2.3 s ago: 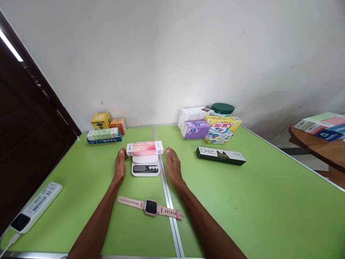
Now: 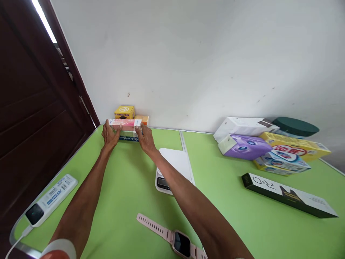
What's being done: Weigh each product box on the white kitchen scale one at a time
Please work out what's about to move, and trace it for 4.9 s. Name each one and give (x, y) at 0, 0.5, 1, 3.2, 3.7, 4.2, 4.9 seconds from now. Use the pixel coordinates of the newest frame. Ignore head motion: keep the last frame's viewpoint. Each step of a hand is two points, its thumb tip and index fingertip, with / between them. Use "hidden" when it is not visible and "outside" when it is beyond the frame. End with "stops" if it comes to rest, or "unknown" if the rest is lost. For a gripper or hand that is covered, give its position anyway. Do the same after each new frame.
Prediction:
long black and white box: (286, 196) (286, 196) (288, 193) (172, 157) stops
left hand: (120, 126)/(108, 119) (151, 135)/(137, 119) (280, 189)/(237, 165) (146, 155)/(148, 151) (147, 156)/(149, 151) (148, 156)/(151, 151) (155, 161)/(149, 149)
right hand: (135, 126)/(134, 123) (203, 162)/(198, 149) outside/(318, 197) (206, 170)/(197, 160) unknown

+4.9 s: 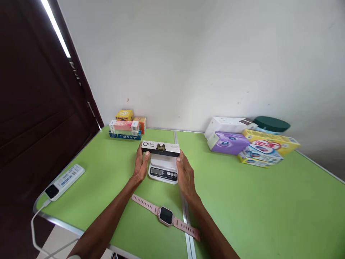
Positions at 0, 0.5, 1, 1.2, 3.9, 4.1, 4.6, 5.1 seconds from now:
long black and white box: (161, 149) (126, 120) (124, 121) (121, 119) stops
left hand: (148, 151)/(144, 143) (114, 117)/(111, 116) (113, 118)/(106, 117) (128, 123)/(119, 116) (138, 143)/(146, 145) (139, 143)/(146, 146) (140, 144)/(148, 147) (141, 145)/(148, 148)
right hand: (178, 157)/(176, 148) (135, 121)/(137, 116) (135, 123)/(138, 119) (165, 134)/(166, 128) unknown

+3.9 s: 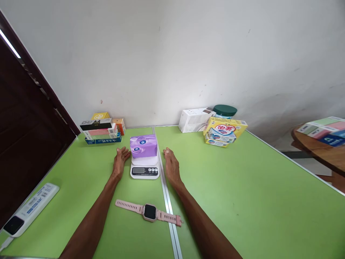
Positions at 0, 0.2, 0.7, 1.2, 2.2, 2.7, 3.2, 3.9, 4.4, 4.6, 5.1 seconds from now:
purple tissue pack: (143, 146) (143, 146) (143, 146) (143, 146) (142, 146) (90, 151) (94, 145) stops
white and blue soap pack: (220, 137) (220, 137) (220, 137) (220, 137) (220, 137) (220, 137) (220, 137) (220, 137) (220, 136) (212, 136) (198, 148)
left hand: (117, 146)/(126, 147) (118, 147)/(127, 148) (119, 147)/(129, 149) (121, 148)/(129, 149) (149, 155)/(131, 143) unknown

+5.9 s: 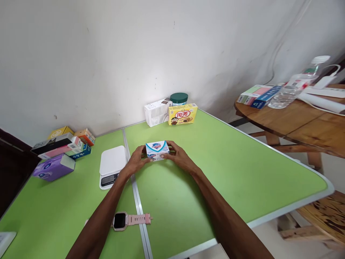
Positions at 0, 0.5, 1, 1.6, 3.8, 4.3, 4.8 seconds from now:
white and blue soap pack: (157, 150) (154, 152) (111, 155) (112, 158) (63, 177) (56, 185) (52, 182)
left hand: (154, 160)/(150, 148) (149, 160)/(146, 151) (105, 164)/(105, 156) (86, 162)/(93, 158) (55, 182)/(67, 173) (49, 189)/(55, 187) (47, 187)/(40, 189)
right hand: (160, 156)/(161, 144) (157, 160)/(157, 148) (114, 161)/(116, 150) (130, 150)/(133, 149) (60, 176)/(67, 173) (52, 192)/(58, 187) (43, 201)/(55, 182)

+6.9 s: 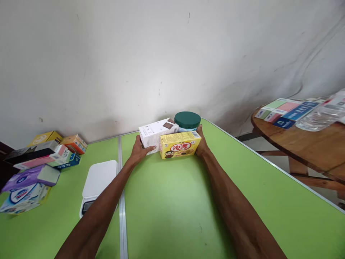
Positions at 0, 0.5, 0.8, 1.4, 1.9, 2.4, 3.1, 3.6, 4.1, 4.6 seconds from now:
yellow snack box: (180, 145) (185, 168) (185, 168) (171, 181) (93, 172) (93, 172) (93, 172) (89, 177) (12, 220) (14, 217)
white carton with brown squares: (156, 134) (154, 152) (153, 159) stops
green lidded tub: (188, 123) (196, 145) (193, 151) stops
left hand: (157, 147)/(145, 138) (151, 168)/(142, 151) (153, 181)/(137, 160) (160, 211)/(136, 174) (85, 195)/(76, 174) (76, 190)/(72, 178) (74, 190)/(74, 181) (71, 200)/(73, 179) (9, 235)/outside (33, 219)/(2, 225)
right hand: (199, 120)/(184, 125) (214, 144)/(191, 148) (235, 176)/(211, 169) (193, 214)/(185, 186) (102, 184)/(106, 169) (123, 177)/(123, 170) (116, 182)/(119, 174) (102, 193)/(111, 171) (14, 244)/(54, 196) (14, 232)/(42, 201)

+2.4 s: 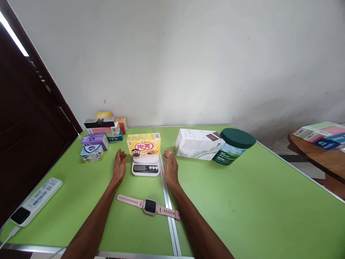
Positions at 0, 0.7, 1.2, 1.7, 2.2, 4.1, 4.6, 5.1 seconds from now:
yellow snack box: (144, 145) (144, 145) (145, 145) (102, 157) (91, 159) (94, 157) stops
white carton with brown squares: (199, 144) (199, 144) (199, 144) (199, 144) (199, 144) (192, 143) (147, 140) (144, 141)
left hand: (126, 156)/(121, 147) (126, 155)/(123, 149) (136, 156)/(130, 145) (101, 165)/(88, 160) (98, 166)/(80, 164) (185, 141)/(173, 137) (139, 142)/(134, 141) (115, 147)/(124, 145)
right hand: (170, 152)/(164, 150) (167, 153)/(162, 152) (157, 158)/(160, 146) (112, 167)/(120, 152) (97, 166)/(105, 155) (207, 156)/(208, 147) unknown

